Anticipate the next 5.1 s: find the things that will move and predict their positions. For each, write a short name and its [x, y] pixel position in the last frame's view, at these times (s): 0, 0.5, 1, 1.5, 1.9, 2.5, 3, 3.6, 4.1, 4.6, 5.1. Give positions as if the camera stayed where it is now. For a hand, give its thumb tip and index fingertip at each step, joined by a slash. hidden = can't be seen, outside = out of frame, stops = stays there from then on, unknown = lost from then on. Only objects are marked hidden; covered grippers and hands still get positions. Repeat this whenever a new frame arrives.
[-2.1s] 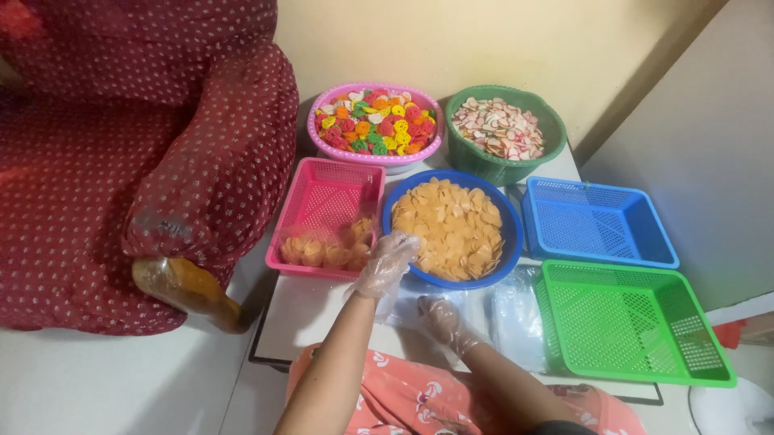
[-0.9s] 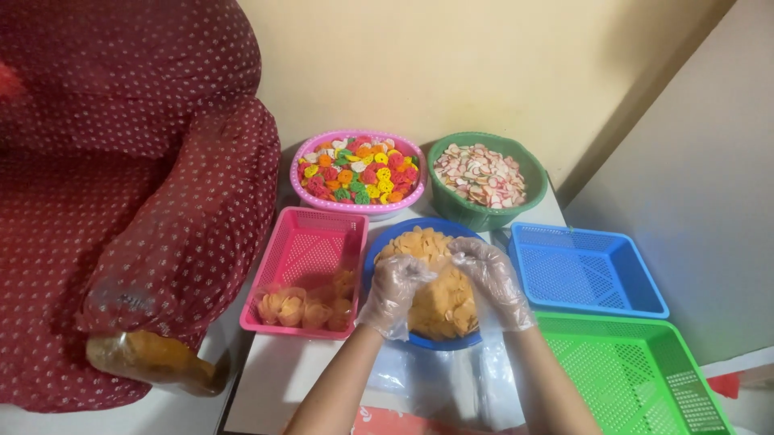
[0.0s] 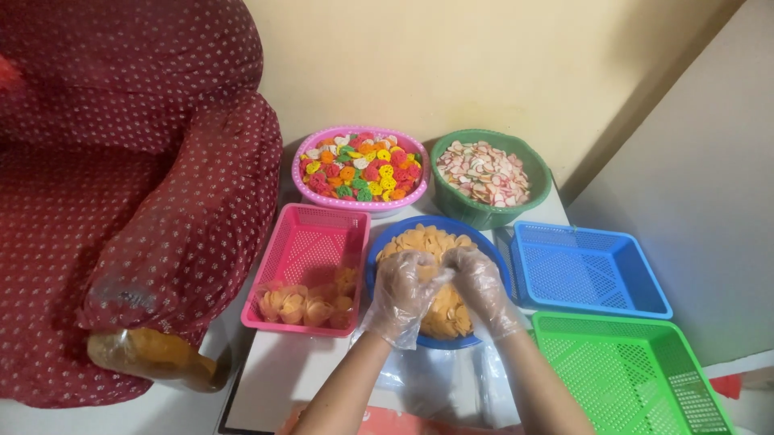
small clear plastic bag: [438, 273] [438, 269] [437, 269] [434, 269] [419, 268] [423, 268] [431, 272] [434, 274] [421, 265] [419, 266] [428, 271]
left hand: [448, 272]/[430, 268] [435, 260]/[432, 256] [441, 260]/[433, 254] [434, 257]/[433, 252] [416, 266]/[410, 251] [425, 251]/[422, 253] [431, 260]/[429, 258] [438, 264]/[440, 269] [417, 259]/[416, 251] [413, 257]/[417, 249] [420, 260]/[423, 256]
right hand: [440, 274]/[441, 267] [444, 260]/[443, 259] [441, 266]/[438, 259] [446, 263]/[444, 256] [446, 321]/[451, 301] [444, 305]/[440, 302] [446, 264]/[445, 259] [434, 274]/[437, 258] [448, 285]/[449, 275] [433, 307]/[430, 294] [441, 262]/[448, 250]

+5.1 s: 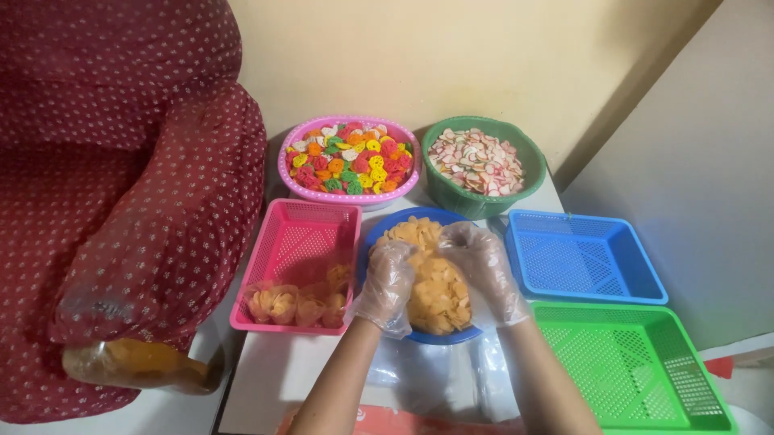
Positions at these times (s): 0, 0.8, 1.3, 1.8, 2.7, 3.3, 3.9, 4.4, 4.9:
left hand: [411, 254]/[414, 250] [420, 259]/[417, 251] [418, 249]/[417, 249] [419, 249]/[418, 248] [422, 251]/[419, 254] [418, 256]/[418, 255] [414, 262]/[419, 250] [414, 263]/[421, 251] [426, 250]/[420, 253]
right hand: [433, 256]/[440, 243] [425, 266]/[424, 255] [437, 304]/[445, 278] [446, 293]/[446, 290] [456, 277]/[455, 279] [427, 263]/[429, 254] [453, 312]/[452, 304] [459, 301]/[469, 292] [442, 252]/[446, 243]

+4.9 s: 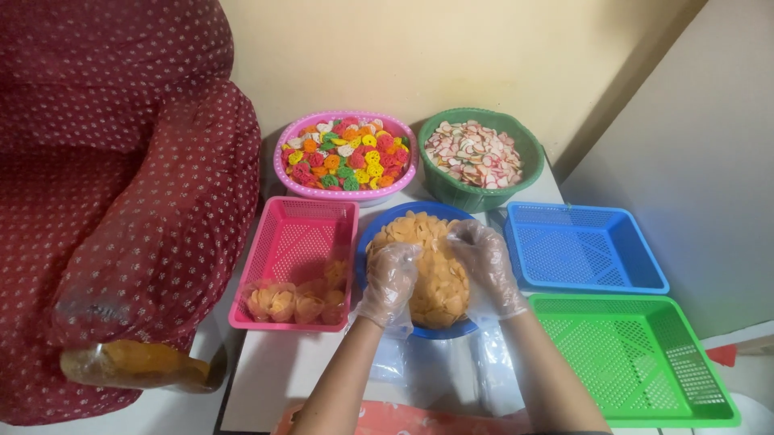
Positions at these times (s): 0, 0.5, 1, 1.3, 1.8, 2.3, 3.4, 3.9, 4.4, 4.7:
left hand: [423, 246]/[416, 249] [418, 244]/[413, 247] [410, 260]/[415, 245] [412, 258]/[417, 246] [414, 249]/[413, 251] stops
right hand: [440, 247]/[443, 239] [454, 258]/[451, 247] [448, 300]/[449, 294] [453, 292]/[459, 294] [425, 251]/[432, 244] [447, 262]/[452, 256] [423, 250]/[430, 246] [429, 263]/[428, 253] [442, 319]/[451, 301] [449, 302]/[451, 299]

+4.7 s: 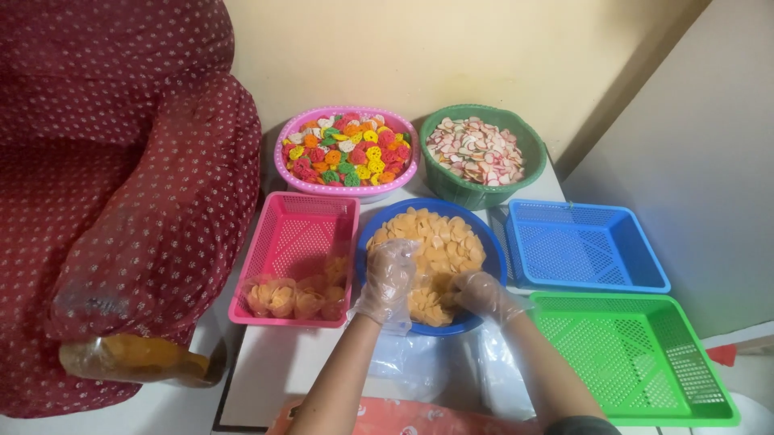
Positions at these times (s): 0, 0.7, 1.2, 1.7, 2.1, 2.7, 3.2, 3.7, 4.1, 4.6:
small clear plastic bag: [416, 261] [420, 265] [422, 266] [424, 268] [415, 260] [411, 268] [394, 254] stops
left hand: [416, 243]/[414, 245] [421, 247]/[418, 244] [424, 255]/[420, 249] [419, 259]/[420, 249] [407, 290]/[394, 250] [390, 257]/[395, 256] [390, 251]/[378, 251] [408, 266]/[370, 248] stops
right hand: [449, 300]/[451, 298] [432, 266]/[429, 257] [438, 266]/[429, 262] [431, 276]/[426, 268] [439, 260]/[436, 254] [433, 265]/[428, 261] [463, 252]/[464, 247] [440, 305]/[431, 297] [420, 318]/[423, 306] [424, 308]/[416, 305]

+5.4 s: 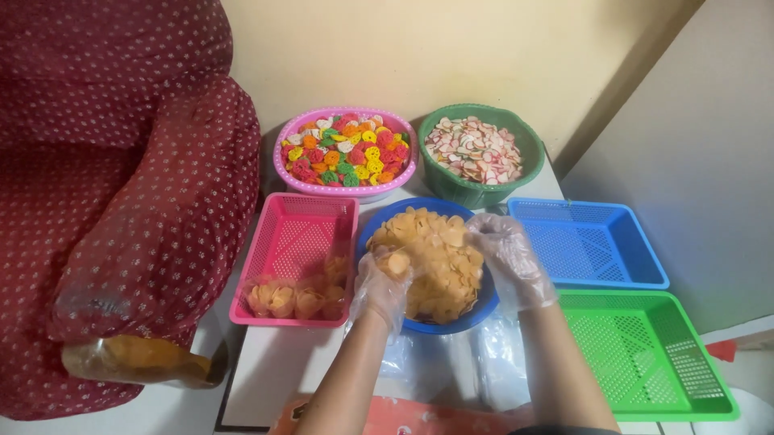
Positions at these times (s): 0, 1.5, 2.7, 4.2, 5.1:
left hand: [416, 269]/[387, 255] [417, 267]/[388, 250] [414, 266]/[380, 252] [419, 288]/[402, 269] [411, 268]/[379, 256]
right hand: [457, 236]/[461, 235] [446, 242]/[450, 236] [423, 314]/[419, 293] [442, 242]/[441, 227] [413, 306]/[413, 299]

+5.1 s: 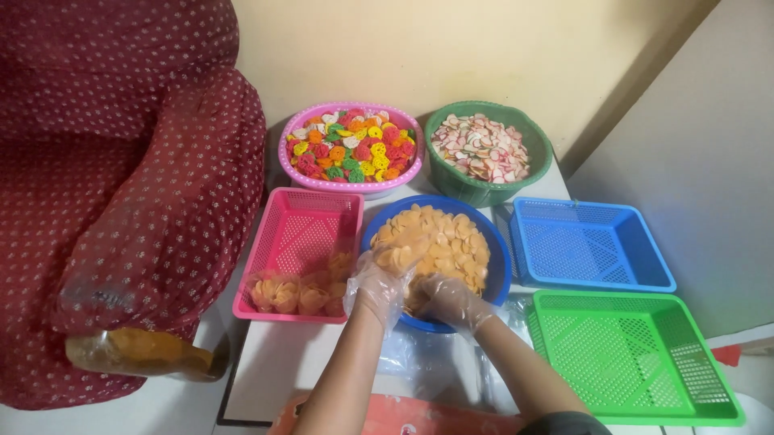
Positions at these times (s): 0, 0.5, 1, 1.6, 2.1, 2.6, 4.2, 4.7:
small clear plastic bag: [398, 253] [396, 253] [404, 257] [414, 265] [417, 270] [410, 260] [410, 267] [409, 260]
left hand: [414, 268]/[382, 255] [410, 262]/[385, 253] [405, 265]/[391, 255] [394, 253]/[401, 244] [401, 254]/[418, 252] [398, 241]/[405, 242] [424, 288]/[403, 267] [403, 254]/[404, 247]
right hand: [416, 307]/[416, 300] [406, 316]/[409, 305] [462, 245]/[463, 246] [444, 264]/[439, 246] [436, 261]/[427, 259] [478, 232]/[475, 225] [446, 244]/[436, 233] [466, 263]/[458, 257]

